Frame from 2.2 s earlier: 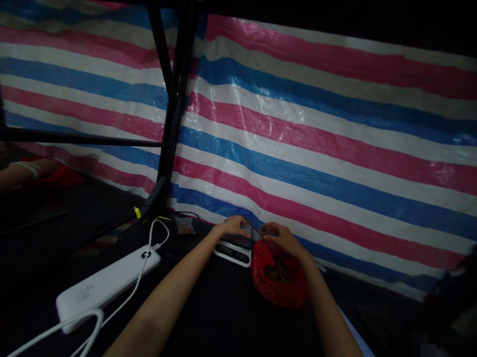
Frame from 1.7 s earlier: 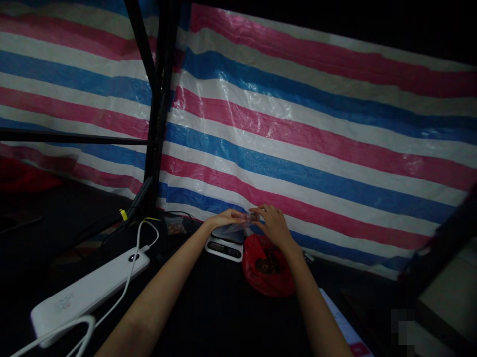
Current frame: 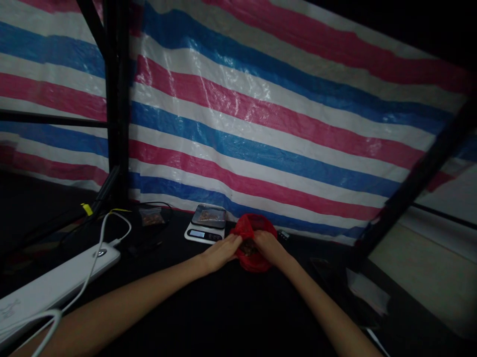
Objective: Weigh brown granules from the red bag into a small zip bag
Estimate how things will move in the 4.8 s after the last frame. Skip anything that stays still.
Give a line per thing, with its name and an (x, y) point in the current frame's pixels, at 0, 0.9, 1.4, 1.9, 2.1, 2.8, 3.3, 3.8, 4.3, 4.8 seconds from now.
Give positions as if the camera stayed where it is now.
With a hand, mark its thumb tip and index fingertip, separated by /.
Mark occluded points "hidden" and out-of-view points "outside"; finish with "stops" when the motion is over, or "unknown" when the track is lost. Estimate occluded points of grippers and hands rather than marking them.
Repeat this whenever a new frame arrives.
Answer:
small clear plastic cup: (252, 241) (261, 234) (260, 222) (239, 196) (231, 198) (261, 232) (254, 238) (247, 243) (246, 241) (258, 231)
small clear zip bag: (210, 215) (217, 212) (220, 214) (217, 207) (215, 211) (203, 211) stops
left hand: (239, 256)/(242, 247) (222, 223)/(223, 205) (223, 221)/(224, 210) (224, 204)/(229, 201) (225, 207)/(229, 204) (211, 210)/(212, 202) (236, 269)/(239, 233) (233, 252)/(236, 238) (235, 247)/(238, 231) (238, 237)/(243, 221)
right hand: (254, 242)/(248, 240) (264, 240)/(260, 228) (260, 226)/(257, 216) (237, 202)/(235, 192) (234, 200)/(228, 193) (263, 230)/(258, 228) (249, 237)/(242, 236) (253, 246)/(242, 240) (249, 248)/(243, 237) (258, 231)/(254, 222)

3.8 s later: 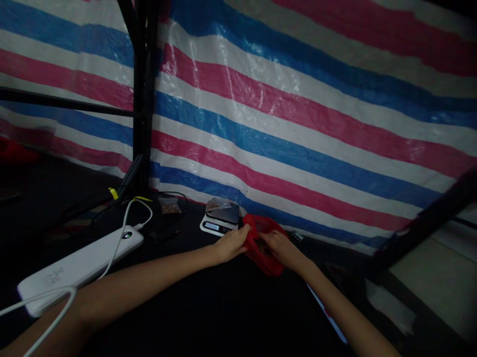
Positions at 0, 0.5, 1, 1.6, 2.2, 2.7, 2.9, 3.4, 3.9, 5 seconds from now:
small clear plastic cup: (261, 241) (260, 239) (273, 230) (271, 217) (263, 197) (259, 196) (277, 192) (275, 230) hidden (266, 235)
small clear zip bag: (221, 207) (221, 207) (221, 207) (227, 206) (246, 208) (246, 209) (237, 206) (221, 208) stops
left hand: (248, 248)/(251, 235) (250, 244)/(254, 228) (253, 234)/(259, 219) (231, 211)/(227, 199) (251, 205)/(255, 201) (255, 205)/(258, 200) (246, 201)/(249, 196) (251, 216)/(251, 197) (254, 263)/(258, 253) (242, 235)/(246, 205)
right hand: (268, 244)/(256, 236) (263, 246)/(257, 234) (274, 229)/(269, 220) (273, 221)/(269, 211) (266, 201)/(262, 192) (268, 200)/(257, 193) (284, 199)/(274, 189) (280, 233)/(273, 226) (267, 244)/(263, 243) (271, 240)/(266, 228)

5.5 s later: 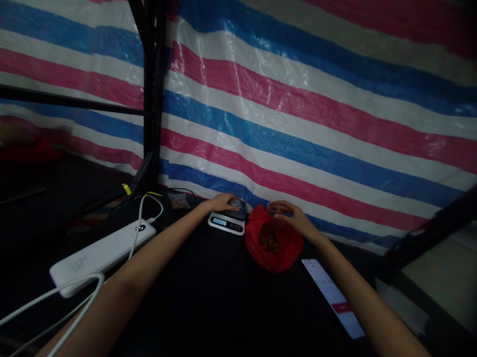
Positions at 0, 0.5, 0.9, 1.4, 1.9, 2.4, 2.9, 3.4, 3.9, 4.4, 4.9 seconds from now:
small clear plastic cup: (273, 209) (264, 198) (259, 192) (250, 193) (262, 193) (227, 267) stops
left hand: (239, 210)/(240, 201) (241, 208)/(241, 200) (244, 203)/(246, 197) (246, 203)/(247, 198) (243, 201)/(245, 195) (238, 205)/(238, 194) (236, 209)/(236, 194) (236, 204)/(235, 195) (240, 212)/(239, 200) (241, 206)/(240, 202) (235, 201)/(235, 193)
right hand: (274, 216)/(270, 204) (265, 203)/(262, 192) (260, 196)/(256, 187) (255, 194)/(246, 189) (264, 196)/(258, 188) (229, 279)/(227, 259) (243, 261)/(239, 258) (244, 237)/(244, 238) (248, 206)/(247, 207) (241, 202)/(238, 201) (239, 258)/(234, 234)

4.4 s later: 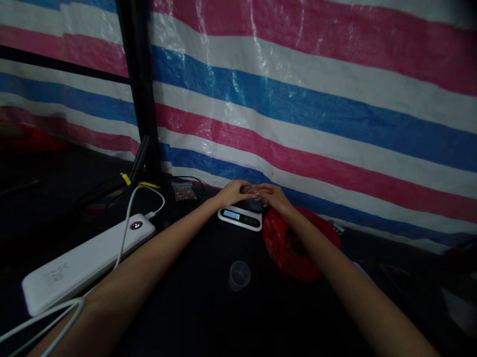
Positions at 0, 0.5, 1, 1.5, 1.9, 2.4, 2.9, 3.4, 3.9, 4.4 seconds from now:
small clear plastic cup: (238, 276) (238, 276) (239, 275) (309, 224) (303, 230) (296, 237) (291, 243) (311, 230) (315, 231) (310, 197)
small clear zip bag: (253, 193) (246, 186) (248, 193) (241, 193) (241, 193) (241, 193) (241, 193) (241, 193) (251, 195) (252, 195)
red plastic bag of granules: (300, 245) (300, 245) (300, 245) (300, 245) (301, 242) (308, 243) (311, 249) (310, 257) stops
left hand: (257, 196)/(256, 190) (250, 190)/(249, 179) (251, 191)/(251, 185) (273, 245)/(289, 226) (279, 269)/(293, 253) (272, 246)/(276, 237) (271, 251)/(276, 227) (266, 200)/(264, 180) (257, 205)/(254, 188) (258, 204)/(259, 190)
right hand: (257, 191)/(253, 189) (259, 267)/(250, 233) (237, 299)/(235, 264) (312, 232)/(307, 215) (305, 231)/(297, 227) (295, 236)/(286, 234) (288, 253)/(279, 239) (305, 236)/(297, 217) (321, 233)/(310, 217) (310, 204)/(302, 189)

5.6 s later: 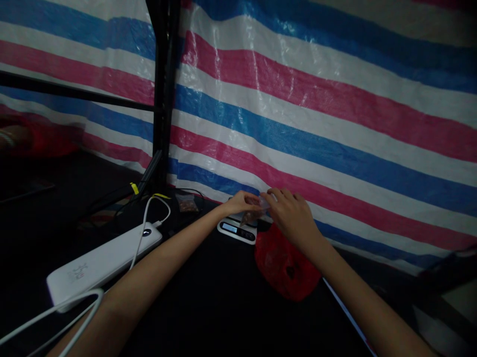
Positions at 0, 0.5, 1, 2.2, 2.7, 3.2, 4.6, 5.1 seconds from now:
small clear plastic cup: (265, 202) (216, 292) stops
small clear zip bag: (252, 214) (249, 213) (242, 211) (242, 211) (243, 210) (242, 212) stops
left hand: (261, 209)/(263, 203) (251, 209)/(251, 195) (225, 191)/(227, 194) (231, 198)/(229, 196) (239, 201)/(236, 198) (236, 202)/(232, 204) (232, 199)/(229, 203) (232, 199)/(229, 203)
right hand: (270, 208)/(262, 196) (220, 312)/(212, 279) (237, 279)/(233, 245) (266, 223)/(264, 218) (258, 211)/(256, 210) (252, 214)/(252, 211) (249, 216)/(243, 214) (253, 218)/(251, 214)

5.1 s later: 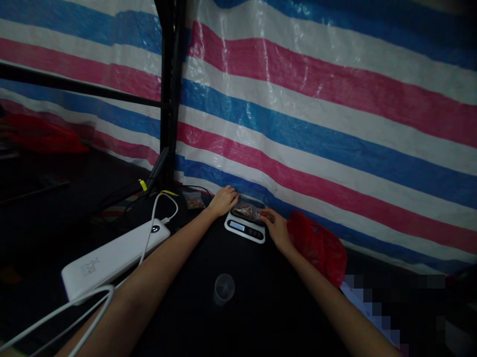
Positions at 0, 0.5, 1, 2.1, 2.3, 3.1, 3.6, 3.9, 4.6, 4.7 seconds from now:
small clear zip bag: (247, 210) (247, 209) (249, 211) (249, 210) (249, 210) (249, 210) (248, 210) (250, 209) (278, 204) (284, 198)
left hand: (239, 197)/(236, 201) (239, 197)/(236, 200) (239, 197)/(237, 201) (238, 196)/(235, 200) (237, 196)/(235, 199) (237, 194)/(234, 199) (236, 194)/(234, 200) (240, 187)/(238, 193) (283, 196)/(281, 193) (289, 201)/(289, 190)
right hand: (261, 216)/(259, 213) (261, 219)/(258, 216) (264, 220)/(260, 219) (322, 229)/(319, 224) (333, 239)/(330, 234) (329, 232)/(327, 230) (259, 219)/(261, 218) (263, 209)/(261, 209) (296, 191)/(292, 190) (302, 188)/(297, 186)

